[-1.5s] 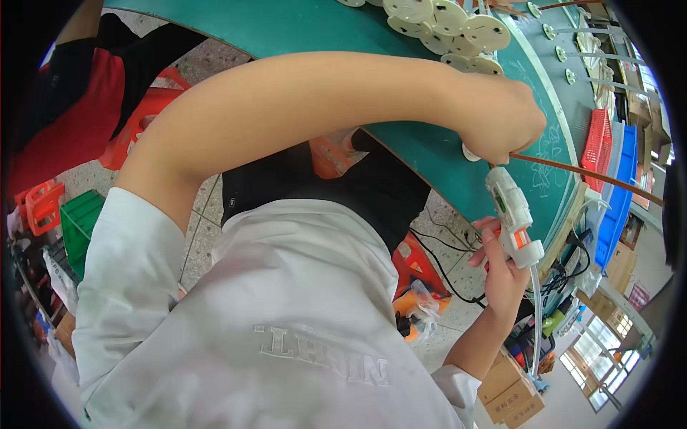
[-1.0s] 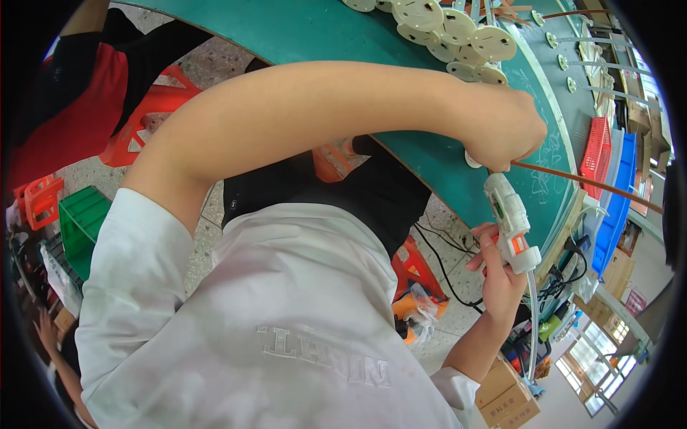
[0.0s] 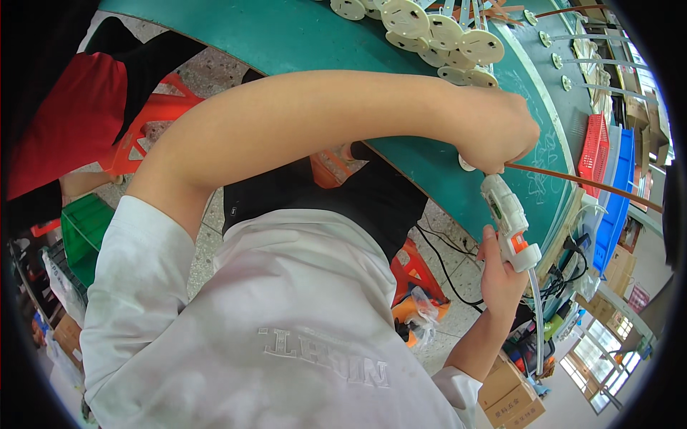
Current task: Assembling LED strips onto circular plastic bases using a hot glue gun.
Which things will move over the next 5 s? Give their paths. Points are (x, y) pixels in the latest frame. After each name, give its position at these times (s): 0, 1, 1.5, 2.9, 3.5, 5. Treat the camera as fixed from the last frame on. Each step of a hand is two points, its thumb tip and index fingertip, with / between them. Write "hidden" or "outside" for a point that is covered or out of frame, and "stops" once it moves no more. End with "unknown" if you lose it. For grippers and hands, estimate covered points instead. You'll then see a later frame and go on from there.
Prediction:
white hot glue gun: (508, 221) (498, 219) (484, 213) (453, 206) (469, 213) (471, 216)
orange-backed LED strip on round white base: (567, 177) (571, 173) (569, 154) (557, 109) (562, 108) (576, 125)
left hand: (493, 165)/(496, 157) (494, 165)/(490, 157) (497, 167)/(497, 151) (487, 154)/(479, 142) (489, 157)/(484, 146) (494, 156)/(492, 147)
right hand: (489, 229)/(490, 234) (481, 231)/(484, 229) (472, 222)/(473, 229) (448, 223)/(460, 240) (461, 224)/(464, 238) (464, 229)/(465, 237)

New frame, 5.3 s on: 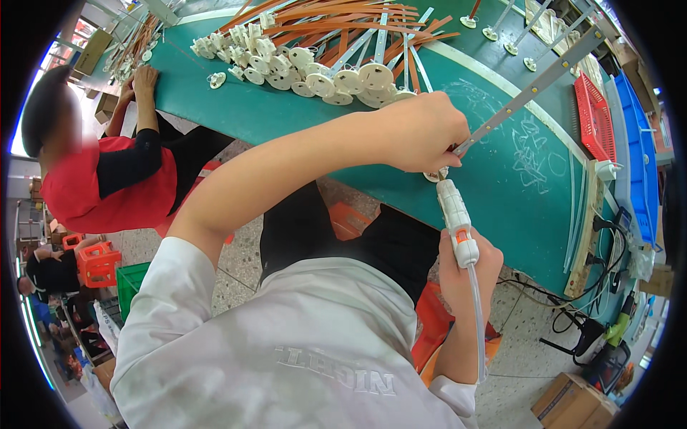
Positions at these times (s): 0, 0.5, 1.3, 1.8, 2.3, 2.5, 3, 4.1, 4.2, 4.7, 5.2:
white hot glue gun: (456, 220) (437, 222) stops
right hand: (451, 235)/(459, 242) (434, 244)/(447, 253) (432, 247)/(445, 251) (432, 248)/(444, 250) (431, 246)/(445, 249) (431, 247)/(445, 250) (433, 249)/(444, 251) (430, 242)/(446, 251) stops

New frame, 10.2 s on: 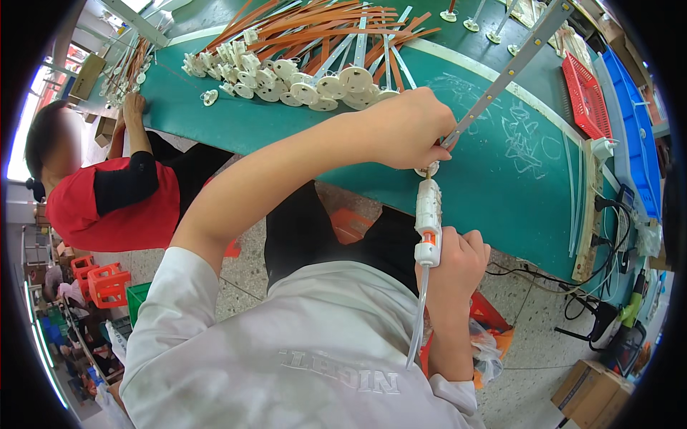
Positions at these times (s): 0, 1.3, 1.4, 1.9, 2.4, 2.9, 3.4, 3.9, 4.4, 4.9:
white hot glue gun: (428, 220) (545, 168) (541, 166) (534, 159) (528, 145) (524, 153) (526, 149) (520, 165) (493, 120) (492, 122)
orange-backed LED strip on round white base: (507, 76) outside outside outside outside outside stops
left hand: (442, 155)/(439, 150) (455, 64)/(444, 64) (453, 56)/(441, 56) (451, 1)/(444, 6) outside (437, 1)/outside outside outside/(501, 416) unknown
right hand: (432, 246)/(442, 249) (523, 190)/(539, 186) (522, 190)/(539, 186) (512, 210)/(530, 197) (519, 210)/(533, 195) (520, 216)/(534, 199) (513, 216)/(530, 200) (516, 204)/(532, 193) (502, 160)/(516, 146) (503, 164)/(517, 150)

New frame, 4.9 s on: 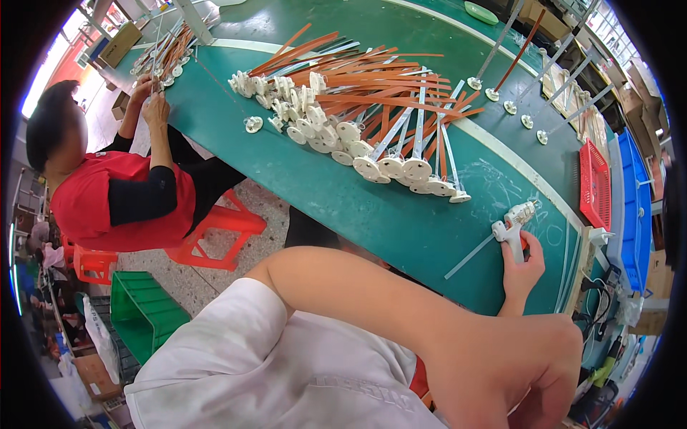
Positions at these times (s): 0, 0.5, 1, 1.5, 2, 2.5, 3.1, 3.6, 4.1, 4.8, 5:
white hot glue gun: (514, 221) (513, 216) (516, 190) (516, 190) (516, 190) (516, 190) (546, 266) (361, 287) (437, 264) (436, 255) (436, 255)
orange-backed LED strip on round white base: (390, 101) (390, 101) (390, 101) (366, 103) (368, 84) (247, 124) (309, 129) (366, 118) (382, 120) (403, 136) (399, 151)
right hand: (510, 244)/(524, 233) (508, 245)/(524, 232) (516, 217)/(525, 207) (411, 107)/(405, 99) (471, 102)/(468, 80) (513, 265)/(536, 234) (535, 279)/(555, 253) (380, 302)/(379, 288) (456, 273)/(470, 259) (402, 228)/(410, 209) (356, 195)/(357, 183)

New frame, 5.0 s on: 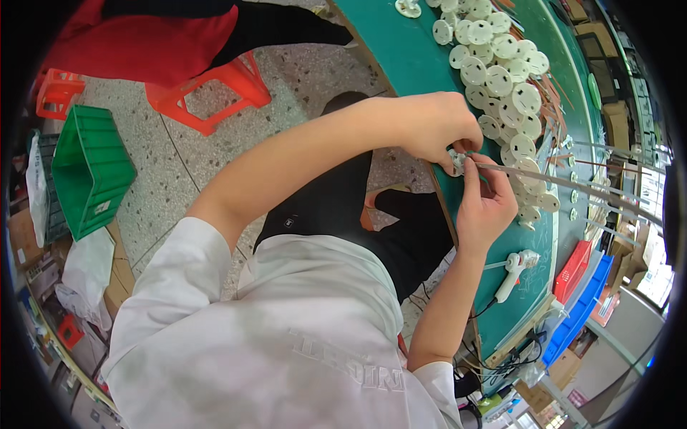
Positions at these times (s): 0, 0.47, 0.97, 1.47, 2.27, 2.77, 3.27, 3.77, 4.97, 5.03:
orange-backed LED strip on round white base: (558, 182) (570, 208) (566, 171) (561, 223) (564, 212) (563, 211) (573, 213) (570, 216) (571, 213) (572, 210)
left hand: (448, 169)/(470, 151) (460, 177)/(475, 153) (457, 179)/(456, 163) (453, 180)/(453, 164) stops
right hand: (473, 163)/(479, 153) (482, 170)/(485, 169) (485, 163)/(484, 172) (494, 178)/(491, 182) (493, 176)/(491, 180) (489, 175)/(488, 180) stops

